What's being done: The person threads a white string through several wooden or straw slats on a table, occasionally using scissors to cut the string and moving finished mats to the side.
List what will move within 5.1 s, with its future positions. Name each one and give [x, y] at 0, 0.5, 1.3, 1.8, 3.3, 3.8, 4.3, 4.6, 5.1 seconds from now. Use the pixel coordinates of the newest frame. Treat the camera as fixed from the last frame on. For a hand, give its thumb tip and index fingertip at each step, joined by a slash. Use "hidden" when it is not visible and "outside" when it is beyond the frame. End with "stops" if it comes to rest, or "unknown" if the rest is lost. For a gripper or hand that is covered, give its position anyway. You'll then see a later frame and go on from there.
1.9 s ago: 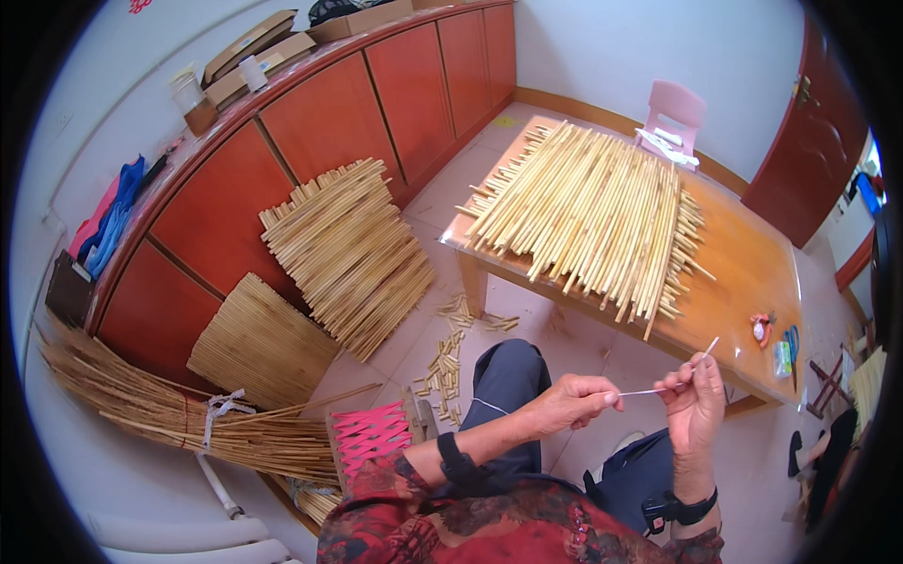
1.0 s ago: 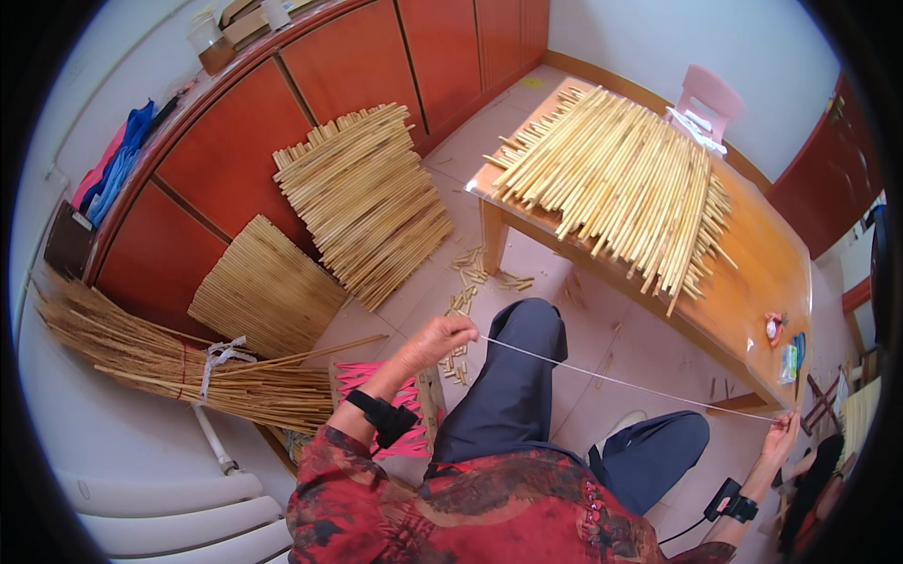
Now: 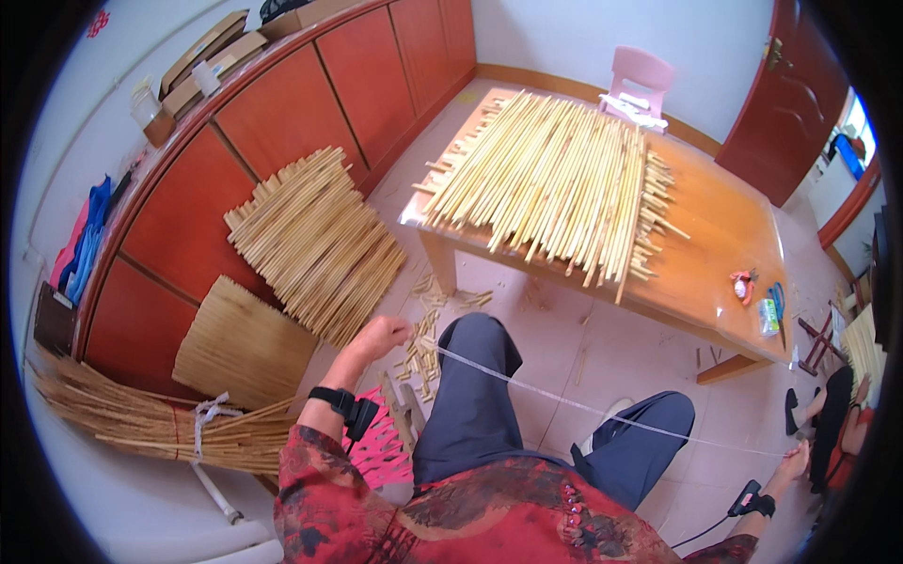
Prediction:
white string with needle: [586, 409] [550, 405] [551, 413] [546, 408] [556, 408] [575, 410] [579, 414] [579, 411] [565, 413]
straw slat mat with long ragged edges: [550, 180] [550, 180] [545, 186] [541, 213] [575, 218] [572, 222] [565, 220] [558, 221] [566, 221]
left hand: [405, 344]/[402, 343] [463, 246]/[469, 250] [489, 240]/[492, 240] [468, 266]/[485, 271] [603, 266]/[603, 236] [629, 284]/[633, 254] [649, 266]/[649, 236] [648, 266]/[645, 234] [596, 265]/[591, 230]
right hand: [804, 438]/[802, 433] [673, 397]/[671, 395] [661, 394]/[662, 391] [663, 397]/[663, 395] [655, 410]/[657, 406] [656, 426]/[659, 422] [657, 428]/[660, 425] [662, 423]/[664, 420] [662, 417]/[664, 415]

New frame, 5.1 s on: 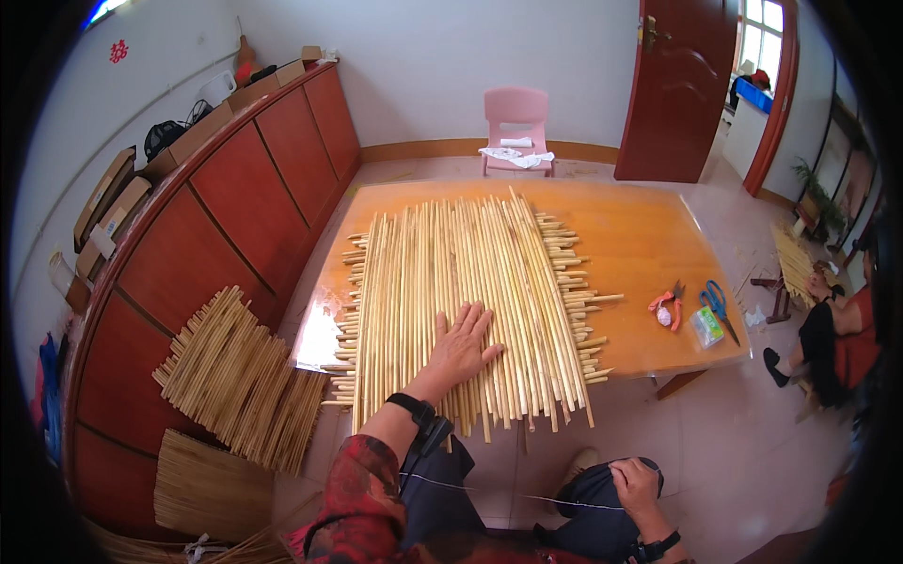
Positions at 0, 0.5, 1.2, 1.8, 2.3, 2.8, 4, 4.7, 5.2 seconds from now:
white string with needle: [508, 495] [500, 493] [498, 499] [487, 494] [466, 497] [452, 493] [490, 500] [486, 492] [502, 500]
left hand: [499, 346]/[486, 311] [458, 359]/[438, 324] [399, 377]/[400, 363] [357, 408]/[375, 402] [381, 398]/[393, 396] [392, 418]/[398, 413] [415, 438]/[419, 421] [425, 425]/[420, 418] [393, 405]/[394, 398]
right hand: [613, 469]/[615, 466] [605, 467]/[607, 463] [591, 494]/[588, 490] [560, 507]/[557, 501] [526, 496]/[525, 489] [478, 513]/[477, 507] [519, 512]/[518, 510] [505, 511]/[505, 507] [519, 521]/[517, 518]

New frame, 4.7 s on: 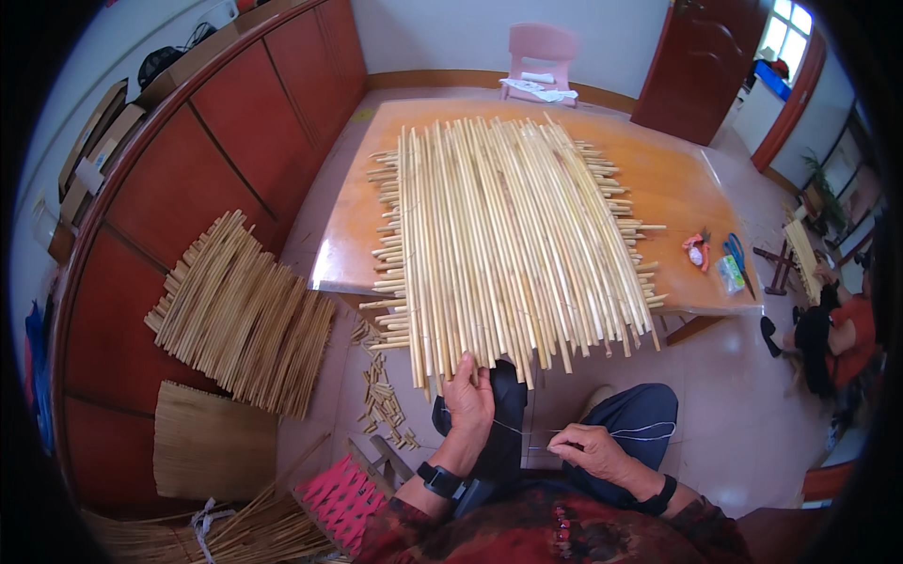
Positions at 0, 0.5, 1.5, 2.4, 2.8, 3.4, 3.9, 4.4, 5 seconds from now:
white string with needle: [536, 430] [553, 438] [579, 434] [568, 438] [574, 438] [550, 445] [611, 475] [614, 446] [536, 405]
left hand: [465, 357]/[459, 350] [427, 337]/[426, 329] [559, 523]/[567, 518] [572, 504]/[579, 501] [567, 511]/[566, 511] [578, 503]/[578, 502] [614, 462]/[627, 425] [612, 452]/[614, 401] [381, 437]/[391, 434]
right hand: [558, 449]/[556, 445] [571, 460]/[567, 457] [607, 486]/[603, 484] [613, 492]/[608, 494] [609, 495]/[601, 494] [605, 493]/[600, 490] [630, 417]/[622, 423] [662, 390]/[650, 395] [757, 306]/[748, 295]

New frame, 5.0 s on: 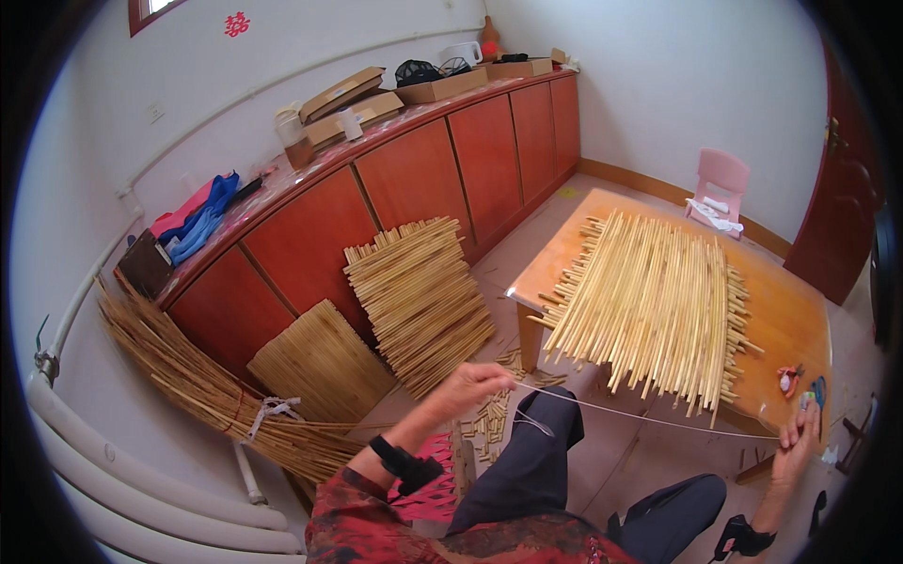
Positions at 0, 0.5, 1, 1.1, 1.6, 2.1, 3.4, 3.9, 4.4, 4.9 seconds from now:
white string with needle: [621, 413] [601, 425] [621, 454] [622, 452] [608, 473] [594, 460] [531, 415] [532, 420] [531, 420] [522, 423]
straw slat mat with long ragged edges: [652, 307] [652, 307] [652, 307] [652, 307] [652, 307] [652, 307] [646, 304] [653, 305] [656, 316] [683, 311]
left hand: [509, 383]/[514, 388] [410, 354]/[413, 356] [411, 358]/[411, 364] [425, 361]/[424, 368] [475, 369]/[477, 365] [516, 346]/[524, 351] [511, 378]/[516, 384] [512, 375]/[518, 380] [498, 343]/[500, 336] [504, 392]/[517, 380]
right hand: [812, 409]/[808, 400] [839, 439]/[838, 429] unknown

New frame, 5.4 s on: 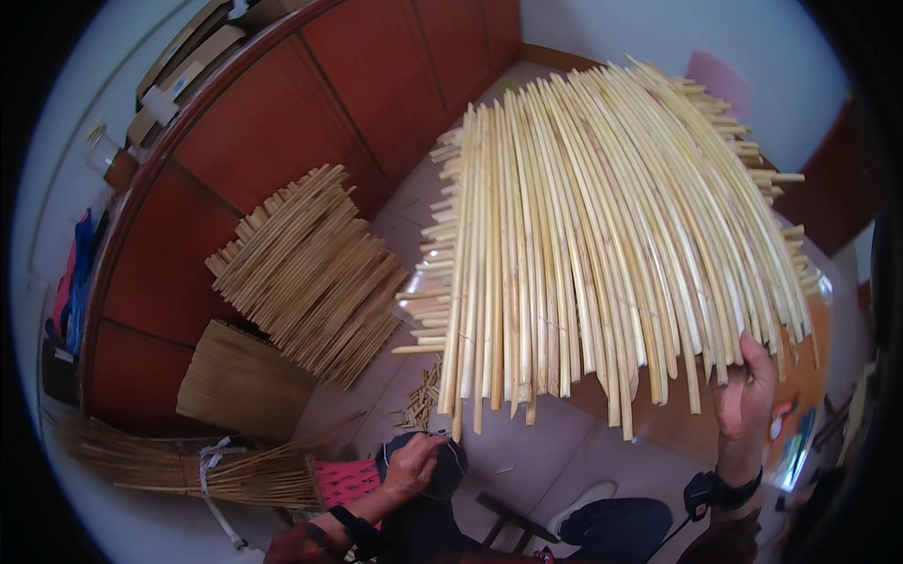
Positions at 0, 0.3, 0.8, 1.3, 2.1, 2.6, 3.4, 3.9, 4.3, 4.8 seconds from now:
white string with needle: [444, 448] [398, 499] [278, 516] [287, 482] [227, 469] [173, 451] outside outside outside outside
straw slat mat with long ragged edges: [600, 233] [525, 205] [373, 252] [500, 135] [484, 93] stops
rectangular straw slat mat: [310, 272] [310, 272] [310, 272] [310, 272] [310, 272] [310, 272] [340, 289] [345, 321] [302, 342] [165, 236]
left hand: [434, 455]/[445, 443] [389, 484]/[395, 477] [253, 490]/[261, 485] [230, 493]/[244, 488] [206, 448]/[224, 444] [163, 450]/[191, 411] [245, 280]/[231, 258] [257, 327]/[253, 326] [193, 365]/[194, 361] unknown
right hand: [745, 343]/[732, 319] [742, 330]/[722, 291] [763, 237]/[738, 214] [595, 123]/[589, 130] [363, 359]/[364, 356] [186, 466]/[189, 450] outside outside outside outside

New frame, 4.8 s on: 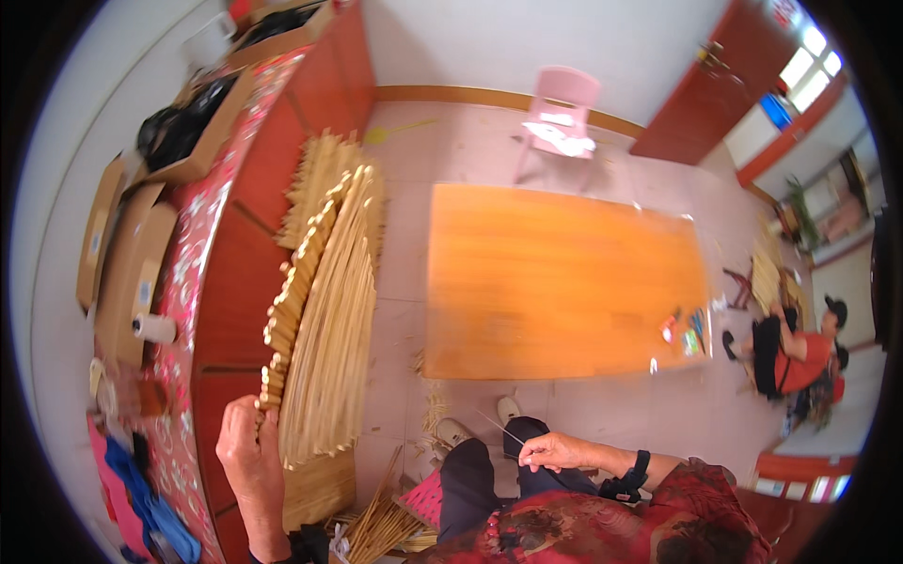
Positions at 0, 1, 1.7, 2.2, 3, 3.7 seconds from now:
white string with needle: [511, 434] [630, 447] [600, 442] [593, 443] [602, 416] [512, 437]
rectangular straw slat mat: [325, 317] [484, 311] stops
left hand: [272, 411]/[265, 403] [609, 446]/[627, 428] [426, 487]/[429, 488] [345, 501]/[345, 502] [602, 428]/[594, 393] [455, 456]/[456, 454]
right hand: [525, 462]/[520, 466] [632, 450]/[627, 456] [709, 368]/[706, 369] [748, 342]/[745, 339] [612, 419]/[609, 414] [563, 428]/[555, 425]

